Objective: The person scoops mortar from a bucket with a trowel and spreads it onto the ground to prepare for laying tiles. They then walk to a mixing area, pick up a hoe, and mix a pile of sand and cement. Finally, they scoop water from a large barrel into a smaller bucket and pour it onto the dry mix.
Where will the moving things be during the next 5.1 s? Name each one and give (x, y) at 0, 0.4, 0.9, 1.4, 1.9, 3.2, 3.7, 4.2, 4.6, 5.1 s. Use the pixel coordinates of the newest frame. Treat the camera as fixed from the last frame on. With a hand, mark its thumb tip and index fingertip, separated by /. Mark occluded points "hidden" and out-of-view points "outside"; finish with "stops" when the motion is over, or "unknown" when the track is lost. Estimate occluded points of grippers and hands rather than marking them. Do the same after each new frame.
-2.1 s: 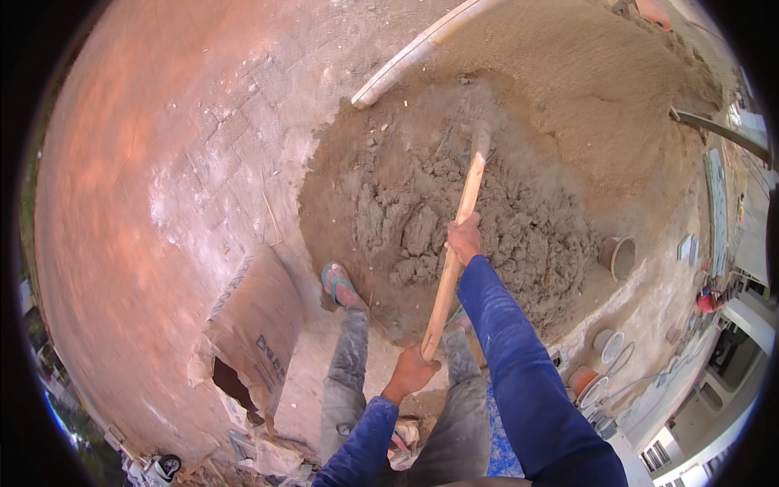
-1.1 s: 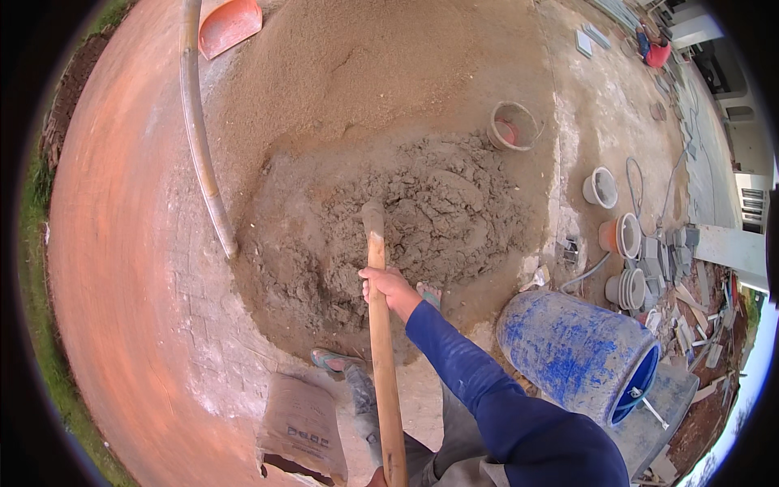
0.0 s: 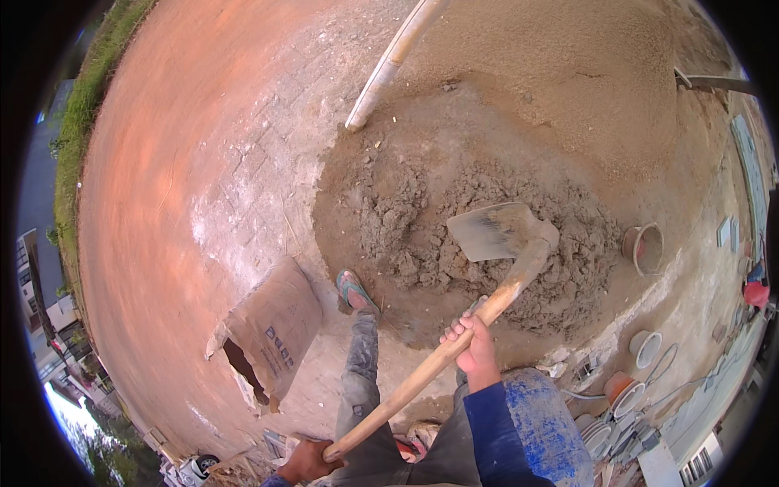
wooden-handled hoe: (478, 321) (411, 200) (415, 270) (460, 314) (558, 327) (416, 227) (387, 224) (387, 260) (449, 288) (517, 339)
left hand: (346, 464)/(337, 453) (371, 319)/(365, 309) (396, 407)/(386, 401) (433, 480)/(419, 463) (397, 434)/(397, 418) (362, 363)/(357, 357) (360, 348)/(353, 344) (466, 377)/(458, 368) (529, 386)/(526, 382) outside/(538, 481)
right hand: (465, 318)/(468, 318) (408, 195)/(413, 199) (409, 280)/(421, 280) (435, 286)/(438, 288) (541, 313)/(543, 317) (402, 232)/(406, 236) (380, 227)/(385, 232) (392, 258)/(401, 256) (452, 284)/(462, 274) (499, 322)/(509, 313)

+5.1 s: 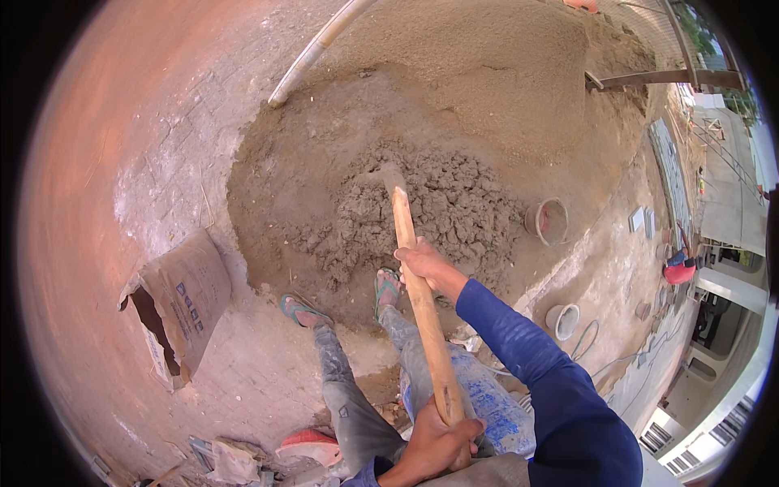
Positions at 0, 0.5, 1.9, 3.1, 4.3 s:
wooden-handled hoe: (410, 253) (454, 282) (363, 265) (470, 280) (380, 301)
left hand: (479, 425)/(470, 407) (341, 367)/(343, 360) (459, 317)/(460, 316) (355, 362)/(355, 356) (477, 343)/(466, 343)
right hand: (395, 253)/(405, 250) (462, 269)/(465, 272) (377, 270)/(379, 253) (466, 266)/(470, 269) (386, 310)/(389, 301)

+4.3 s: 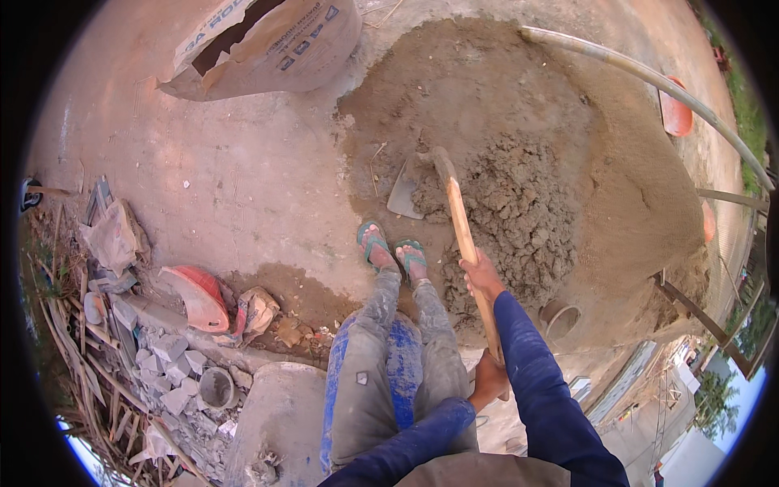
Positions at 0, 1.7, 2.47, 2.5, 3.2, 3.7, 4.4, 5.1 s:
wooden-handled hoe: (466, 247) (498, 310) (495, 248) (493, 240) (564, 279) (579, 299) stops
left hand: (516, 360)/(501, 352) (400, 318)/(400, 306) (359, 420)/(353, 377) (351, 423)/(343, 379) (595, 331)/(592, 322) (644, 348)/(617, 336) (359, 226)/(377, 206) (427, 247)/(421, 240)
right hand: (460, 260)/(465, 255) (536, 313)/(531, 315) (530, 254)/(520, 256) (525, 240)/(516, 242) (523, 366)/(517, 353) (263, 335)/(258, 328) (280, 367)/(273, 363) (369, 448)/(357, 436)

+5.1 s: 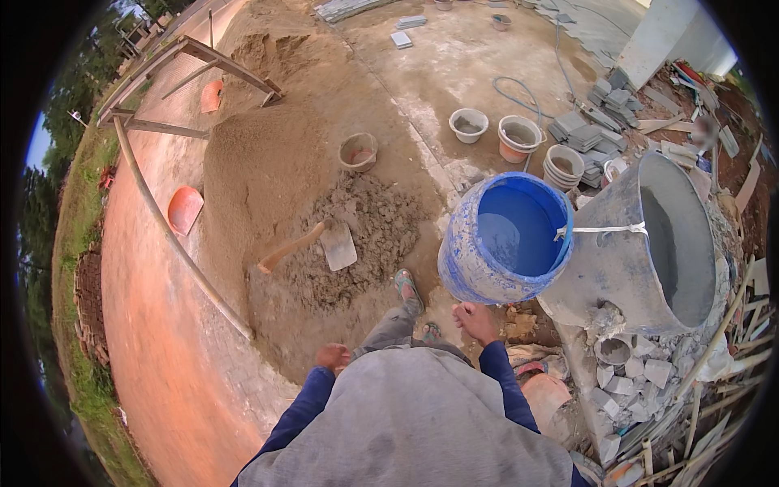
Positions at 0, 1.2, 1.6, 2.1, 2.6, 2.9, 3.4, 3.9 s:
cement-crusted bucket with red bottom: (358, 152) (358, 152) (358, 152) (358, 152) (358, 152) (360, 159) (359, 134) (392, 161)
left hand: (345, 349)/(348, 351) (360, 226)/(357, 232) (370, 170)/(373, 173) (371, 143)/(379, 149) (419, 122)/(420, 145) (413, 113)/(419, 134) (435, 134)/(444, 139) (548, 192)/(549, 198)
right hand: (456, 308)/(457, 318) (466, 156)/(465, 161) (477, 119)/(477, 124) (430, 89)/(433, 94) (373, 140)/(386, 137) (375, 144)/(377, 144) (358, 119)/(356, 122) (361, 118)/(360, 132)

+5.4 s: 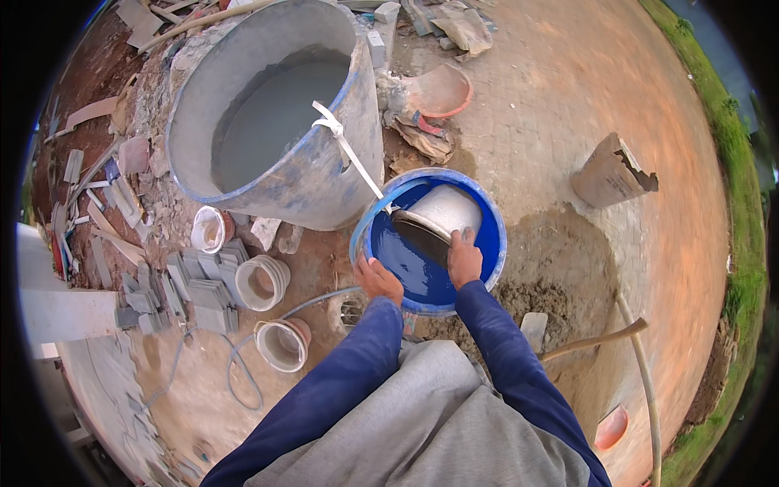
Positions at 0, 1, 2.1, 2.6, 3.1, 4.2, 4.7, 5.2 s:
cement-crusted bucket with red bottom: (436, 226) (547, 268) (480, 410) (521, 367) (491, 373) (489, 325) (510, 330) (479, 394)
left hand: (374, 260)/(362, 252) (361, 249)/(353, 244) (482, 275)/(466, 253) (482, 276)/(470, 256) (468, 272)/(457, 248) (468, 272)/(452, 247) (473, 272)/(460, 247) (475, 272)/(464, 246)
right hand: (454, 248)/(457, 236) (534, 329)/(537, 322) (472, 421)/(471, 418) (512, 375)/(509, 373) (483, 378)/(480, 377) (470, 339)/(474, 337) (499, 343)/(492, 341) (471, 400)/(467, 408)

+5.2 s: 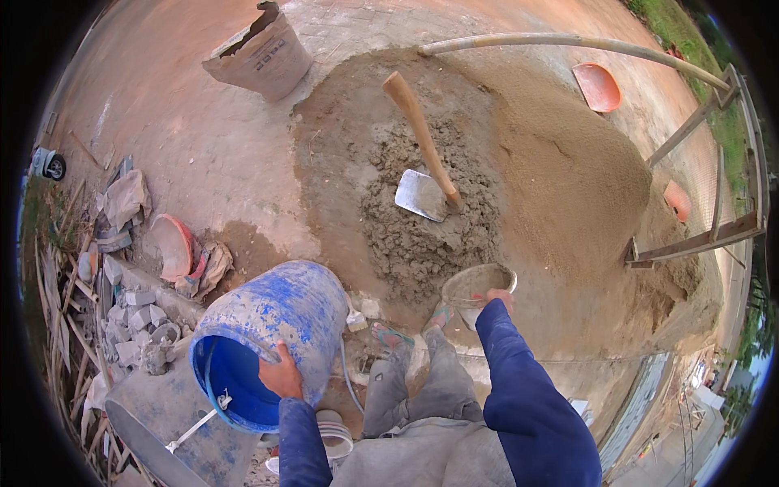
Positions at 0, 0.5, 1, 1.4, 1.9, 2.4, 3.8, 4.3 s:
cement-crusted bucket with red bottom: (478, 292) (499, 293) (244, 374) (247, 380) (266, 361) (237, 391) (404, 193) (421, 216)
left hand: (280, 344)/(256, 348) (287, 338)/(265, 340) (257, 417)/(248, 422) (266, 410)/(269, 405) (260, 414)/(266, 411) (263, 416)/(267, 408) (272, 331)/(245, 344) (274, 328)/(250, 340)
right hand: (489, 294)/(499, 297) (516, 308)/(518, 305) (309, 385)/(294, 364) (264, 370)/(252, 362) (275, 355)/(268, 345) (276, 389)/(268, 375) (415, 210)/(421, 205) (432, 240)/(434, 238)

